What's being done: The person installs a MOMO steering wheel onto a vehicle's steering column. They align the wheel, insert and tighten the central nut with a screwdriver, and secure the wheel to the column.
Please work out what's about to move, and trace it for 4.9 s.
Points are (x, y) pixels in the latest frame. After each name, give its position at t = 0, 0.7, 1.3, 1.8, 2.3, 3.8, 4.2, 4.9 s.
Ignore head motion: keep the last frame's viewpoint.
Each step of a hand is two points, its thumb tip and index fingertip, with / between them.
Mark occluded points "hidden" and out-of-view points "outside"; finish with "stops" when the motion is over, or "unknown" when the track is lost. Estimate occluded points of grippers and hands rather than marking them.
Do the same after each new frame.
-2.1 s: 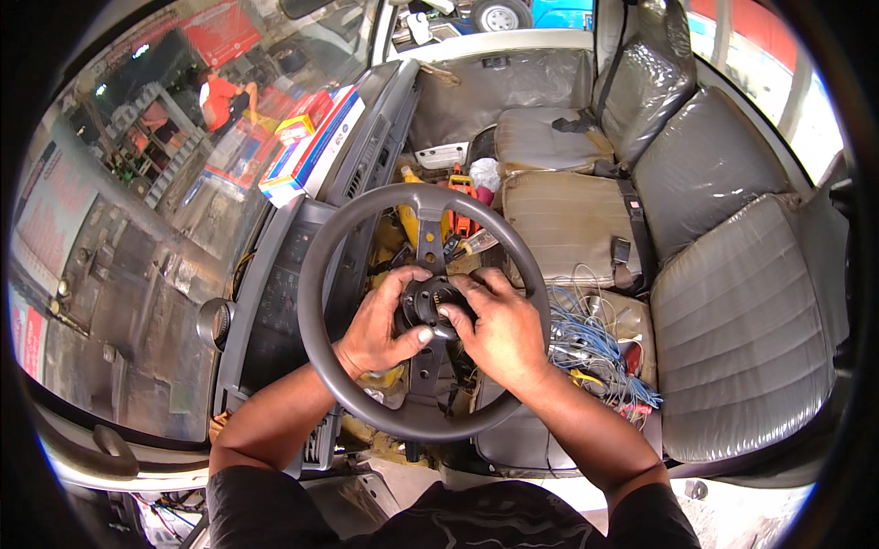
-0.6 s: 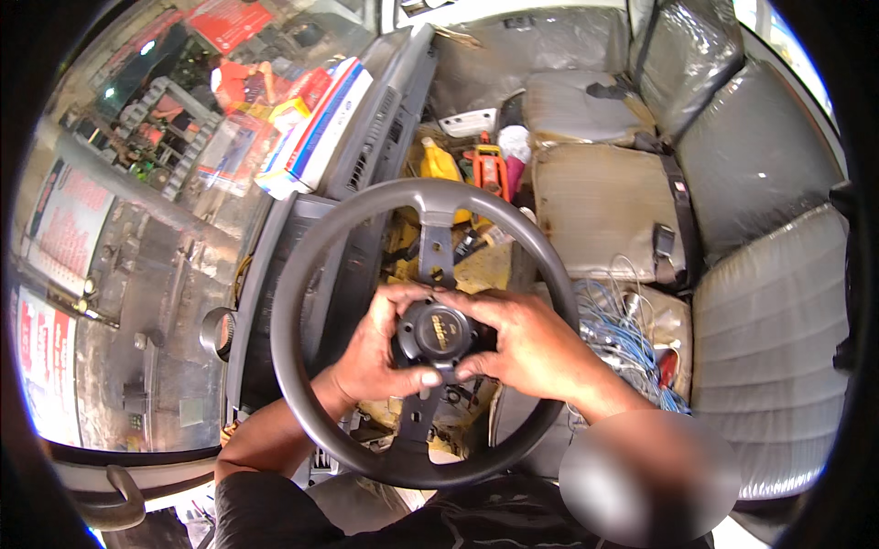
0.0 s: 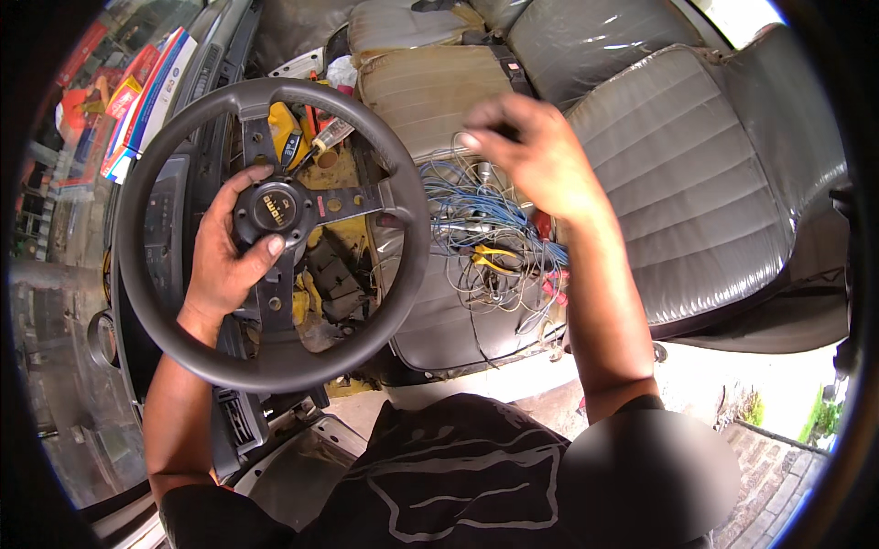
red-handled screwdriver: (543, 231) (543, 231) (543, 231) (543, 231) (543, 231) hidden hidden (566, 241)
left hand: (281, 241)/(267, 173) (282, 231)/(276, 167) (288, 245)/(273, 173) (286, 263)/(268, 189) (296, 252)/(276, 177) (285, 226)/(270, 166) (285, 227)/(274, 167) (291, 231)/(277, 167)
right hand: (459, 164)/(460, 141) (521, 288)/(520, 290) (529, 253)/(526, 248) (312, 247)/(299, 225) (322, 247)/(313, 236) (308, 224)/(311, 213) (313, 232)/(326, 213) (559, 205)/(572, 171)

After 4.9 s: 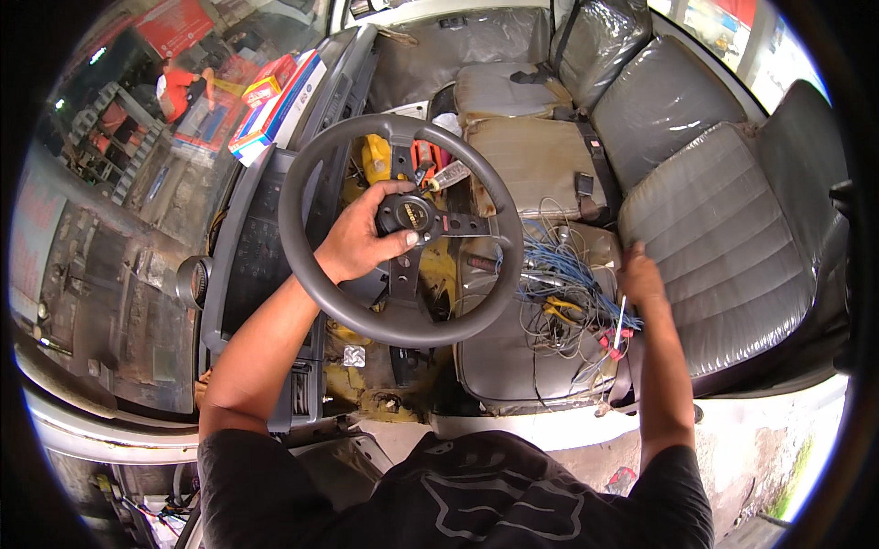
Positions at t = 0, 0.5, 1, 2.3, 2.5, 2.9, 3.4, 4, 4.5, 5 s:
red-handled screwdriver: (625, 299) (525, 170) (505, 162) (464, 166) (467, 173) (459, 168) (456, 165) (454, 180) (479, 180) (477, 170)
right hand: (622, 270)/(636, 240) (536, 169)/(578, 112) (523, 161)/(557, 107) (500, 145)/(535, 137) (503, 133)/(530, 121) (505, 136)/(519, 124) (510, 130)/(524, 113) (513, 153)/(520, 107) (495, 128)/(513, 107) (471, 100)/(513, 92)

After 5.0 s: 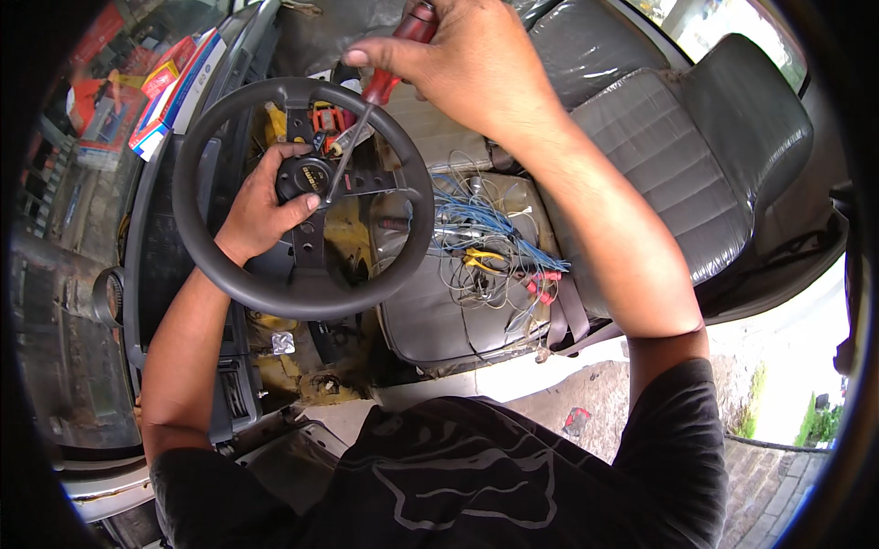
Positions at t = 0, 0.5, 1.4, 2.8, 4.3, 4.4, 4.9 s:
red-handled screwdriver: (371, 107) hidden hidden hidden (364, 92) (360, 90) (362, 81)
black MOMO steering wheel: (306, 188) (308, 188) (312, 188) (323, 179) stops
left hand: (313, 202)/(304, 154) (318, 200)/(309, 153) (311, 201)/(315, 155) (323, 202)/(323, 154) (329, 213)/(318, 159) (333, 214)/(317, 162) (330, 206)/(322, 149)
right hand: (366, 42)/(413, 32) (475, 260)/(480, 260) (508, 251)/(502, 241) (350, 73)/(343, 64) (398, 58)/(406, 38) (387, 54)/(400, 39) (382, 50)/(394, 32)

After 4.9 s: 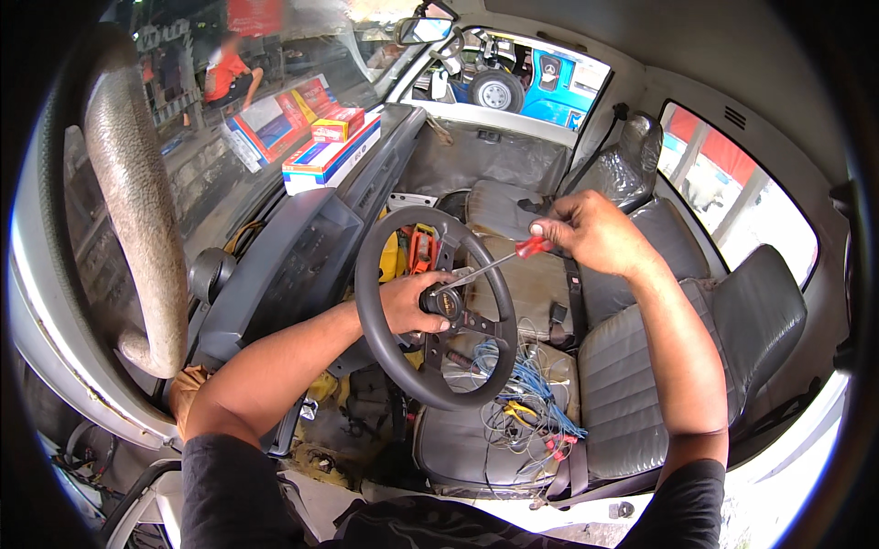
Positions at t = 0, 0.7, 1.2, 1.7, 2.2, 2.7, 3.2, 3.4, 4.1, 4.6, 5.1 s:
red-handled screwdriver: (515, 255) (513, 253) (506, 254) (509, 253) (515, 261) (502, 252) (522, 254) (522, 249) (530, 227) (530, 234) (519, 246)
black MOMO steering wheel: (439, 305) (441, 305) (443, 307) (443, 305) (442, 307) (435, 306) (432, 310) (428, 313) (428, 312) (419, 316) (418, 315)
left hand: (442, 326)/(448, 280) (422, 308)/(428, 275) (389, 287)/(359, 240) (388, 265)/(378, 230) (388, 284)/(362, 242) (344, 270)/(356, 258) (426, 335)/(428, 293) (415, 330)/(420, 296) (432, 351)/(433, 296) (403, 336)/(423, 299) (412, 321)/(422, 300)
right hand: (537, 241)/(546, 229) (539, 254)/(545, 236) (533, 243)/(539, 223) (534, 241)/(550, 235) (536, 245)/(543, 235) (523, 232)/(538, 220) (541, 265)/(548, 243) (535, 266)/(538, 246) (537, 248)/(548, 215) (522, 249)/(537, 221) (529, 259)/(537, 236)

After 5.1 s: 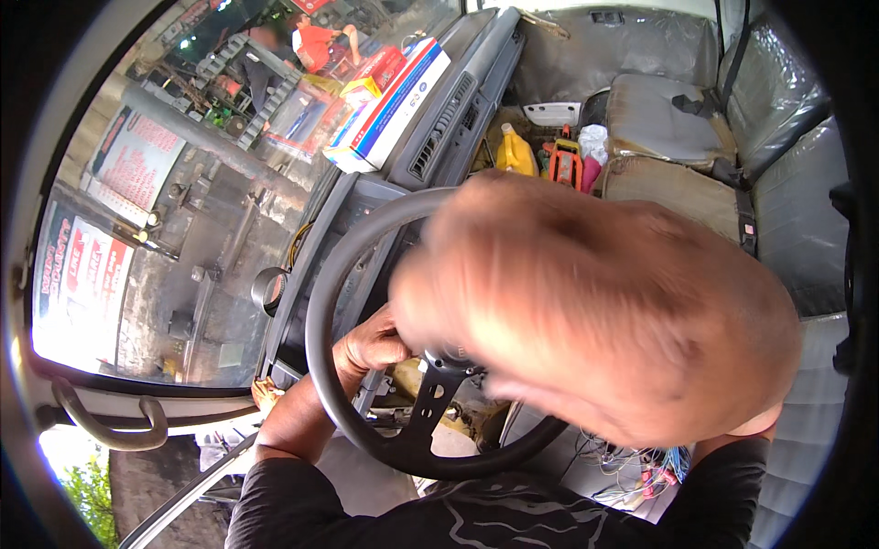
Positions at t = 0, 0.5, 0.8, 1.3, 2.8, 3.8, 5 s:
red-handled screwdriver: (460, 332) (439, 352) (466, 337) (514, 363) hidden hidden hidden
black MOMO steering wheel: (446, 336) (463, 331) (468, 326) (465, 326) (456, 340) (463, 333) (462, 332)
left hand: (417, 357)/(472, 304) (443, 346)/(459, 293) (465, 357)/(487, 285) (443, 321)/(453, 310) (420, 338)/(421, 323) (464, 338)/(444, 289) (459, 365)/(486, 291)
right hand: (478, 367)/(481, 328) (511, 343)/(523, 307) (506, 321)/(531, 275) (569, 314)/(626, 262) (473, 399)/(484, 326) (490, 327)/(486, 316) (599, 327)/(603, 298)

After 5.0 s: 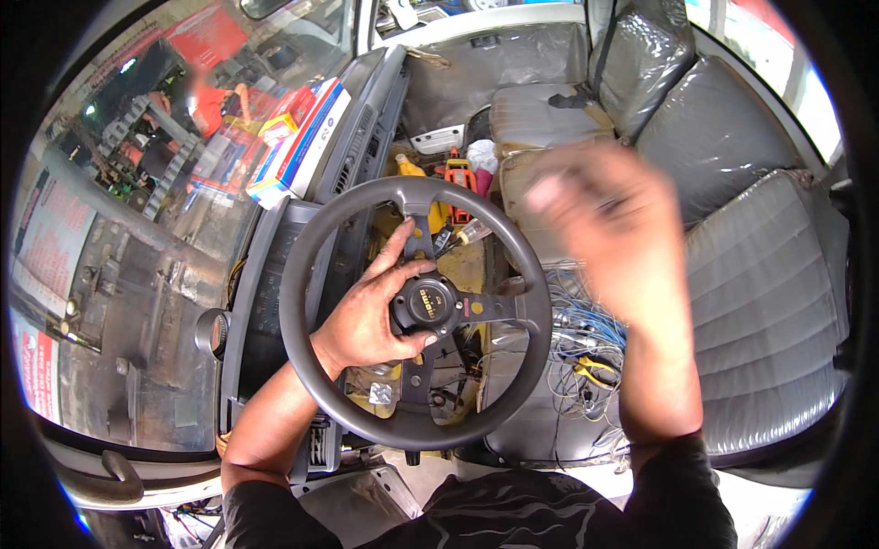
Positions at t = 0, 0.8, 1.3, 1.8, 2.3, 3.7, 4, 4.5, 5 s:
red-handled screwdriver: hidden (540, 248) (556, 280) (550, 274) (540, 252) (532, 249) (532, 247) (509, 252) (494, 264)
black MOMO steering wheel: (422, 307) (423, 308) (424, 307) (424, 307) (427, 302) (441, 290) (440, 290) (435, 294) (421, 305)
left hand: (428, 341)/(433, 265) (427, 339)/(457, 298) (428, 340)/(461, 299) (427, 339)/(458, 299) (429, 334)/(454, 282) (452, 319)/(468, 274) (443, 323)/(461, 273) (441, 324)/(461, 281) (417, 335)/(443, 286)
right hand: (549, 205)/(542, 197) (625, 128)/(581, 140) (671, 190)/(625, 198) (663, 177)/(623, 186) (580, 239)/(594, 203) (546, 218)/(583, 199) (547, 227)/(586, 203) (516, 229)/(559, 197) (471, 242)/(510, 197)

